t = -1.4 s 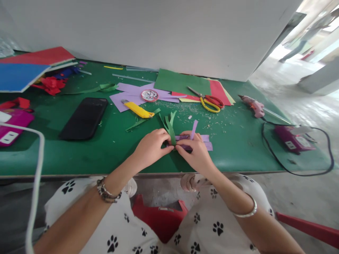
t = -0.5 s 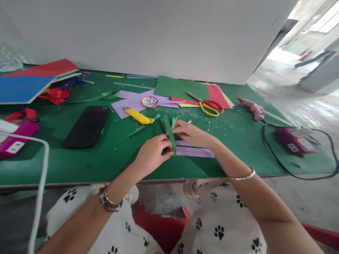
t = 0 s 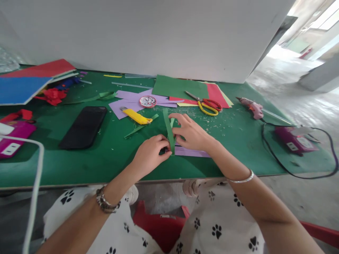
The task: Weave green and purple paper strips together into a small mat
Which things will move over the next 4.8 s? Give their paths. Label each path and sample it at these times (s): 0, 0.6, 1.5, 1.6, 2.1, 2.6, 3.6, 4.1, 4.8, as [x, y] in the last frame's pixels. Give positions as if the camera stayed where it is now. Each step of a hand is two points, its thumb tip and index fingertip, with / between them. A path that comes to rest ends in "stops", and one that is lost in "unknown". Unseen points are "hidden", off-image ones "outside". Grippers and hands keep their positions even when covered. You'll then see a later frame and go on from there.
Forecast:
green paper strip: [169, 133] [171, 136] [175, 130] [176, 130] [177, 129] [177, 128] [173, 135] [173, 137] [178, 172]
green paper strip: [172, 125] [178, 132] [172, 127] [172, 127] [173, 126] [174, 126] hidden hidden [174, 129]
purple paper strip: [192, 153] [190, 153] [183, 152] [183, 153] [183, 153] [183, 152] [189, 153] [189, 153] [186, 153]
left hand: [169, 152]/[168, 154] [169, 151]/[168, 153] [172, 154]/[167, 154] [171, 154]/[168, 154] [171, 155]/[168, 153] [167, 155]/[168, 150] [171, 179]/[171, 155] [170, 179]/[171, 156] [168, 181]/[169, 157]
right hand: [177, 135]/[175, 139] [177, 132]/[178, 135] [174, 145]/[181, 148] [173, 144]/[180, 148] [174, 144]/[182, 148] [173, 144]/[181, 148] [188, 135]/[184, 135] [178, 136]/[171, 133] [176, 155]/[168, 158]

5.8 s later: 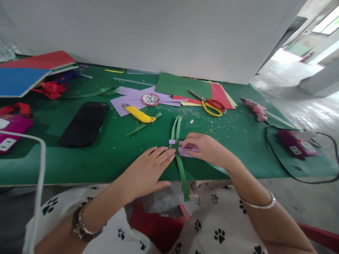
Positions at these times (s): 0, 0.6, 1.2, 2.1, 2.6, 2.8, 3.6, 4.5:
green paper strip: [179, 128] [179, 128] [179, 128] [178, 130] [178, 130] [178, 130] [177, 131] [201, 167]
purple paper strip: [186, 153] [188, 153] [187, 154] [186, 154] [188, 154] [188, 154] [195, 156] [195, 156]
purple paper strip: hidden [183, 142] [189, 140] [192, 140] [183, 141] [183, 141] [183, 141] [178, 142]
right hand: [185, 151]/[183, 151] [191, 153]/[186, 149] [197, 153]/[189, 150] [196, 154]/[187, 148] [188, 149]/[190, 152] [183, 150]/[188, 152] [182, 135]/[180, 139] [185, 147]/[181, 148]

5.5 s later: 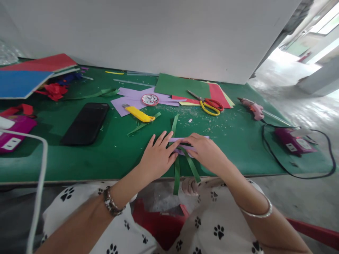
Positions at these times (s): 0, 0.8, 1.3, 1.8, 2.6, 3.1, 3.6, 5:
green paper strip: [192, 165] [179, 137] [177, 129] [177, 130] [178, 131] [178, 132] [177, 130] [195, 152]
purple paper strip: [187, 154] [186, 155] [188, 156] [188, 157] [188, 156] [195, 160] stops
purple paper strip: hidden [185, 148] [184, 148] [184, 150] [184, 150] [187, 147] [189, 147] [194, 139]
purple paper strip: [182, 140] [188, 139] [189, 139] [188, 140] [194, 140] [183, 141] [183, 142] [189, 135]
right hand: [188, 149]/[182, 144] [190, 151]/[184, 146] [191, 149]/[185, 149] [193, 152]/[184, 148] [191, 150]/[184, 148] [184, 148]/[185, 148] [185, 140]/[187, 148] [169, 134]/[160, 133]

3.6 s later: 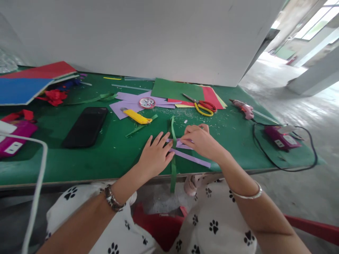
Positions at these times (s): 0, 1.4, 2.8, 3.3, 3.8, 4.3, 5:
green paper strip: [173, 131] [191, 150] [199, 156] [173, 125] stops
purple paper strip: [191, 158] [191, 158] [191, 158] [191, 158] [191, 158] [191, 158] [182, 150]
purple paper strip: [185, 146] [189, 138] [159, 163] [156, 160] [156, 157] [161, 158] [188, 145]
purple paper strip: [180, 142] [184, 134] [186, 131] [185, 132] [183, 132] [182, 132] [185, 131]
left hand: [172, 151]/[173, 143] [171, 151]/[177, 139] [170, 151]/[173, 145] [171, 151]/[173, 144] [172, 150]/[172, 144] [167, 147]/[169, 136] [167, 150]/[167, 147]
right hand: [181, 140]/[184, 147] [165, 134]/[158, 134] [182, 151]/[176, 145] [175, 139]/[172, 142] [174, 133]/[172, 135] [182, 125]/[180, 120] [178, 151]/[172, 145]

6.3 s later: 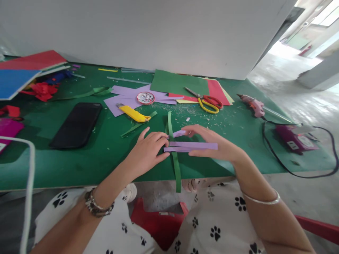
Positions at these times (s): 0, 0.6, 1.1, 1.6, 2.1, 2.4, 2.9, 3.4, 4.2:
purple paper strip: [188, 150] [184, 149] stops
purple paper strip: [193, 145] [178, 144] [179, 144] [181, 144] [183, 145] [182, 145] [182, 146] hidden hidden
purple paper strip: [180, 133] [185, 131] stops
right hand: [188, 153]/[180, 133] [175, 149]/[169, 145] [177, 146]/[169, 145] [178, 144]/[173, 144] [177, 144]/[174, 146] [179, 141]/[174, 142] [178, 150]/[173, 150] [176, 150]/[176, 154] [176, 149]/[171, 151]

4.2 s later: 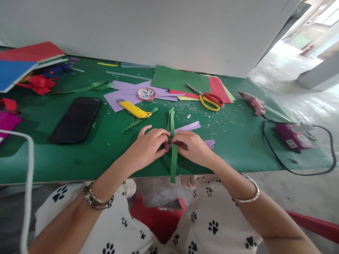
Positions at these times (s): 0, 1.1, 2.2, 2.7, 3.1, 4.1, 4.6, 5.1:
green paper strip: [174, 161] [188, 133] [172, 130] [173, 130] [173, 129] [172, 128] [174, 129] [173, 125]
left hand: [166, 147]/[165, 148] [177, 152]/[166, 149] [176, 153]/[166, 148] [173, 150]/[166, 148] [173, 149]/[167, 148] [173, 147]/[167, 148] [165, 149]/[166, 145] [166, 149]/[167, 148]
right hand: [177, 145]/[172, 148] [174, 138]/[171, 139] [171, 118]/[170, 113] [172, 121]/[171, 113] [175, 120]/[173, 119] [174, 114]/[174, 117] [181, 124]/[180, 122] [177, 149]/[172, 147]

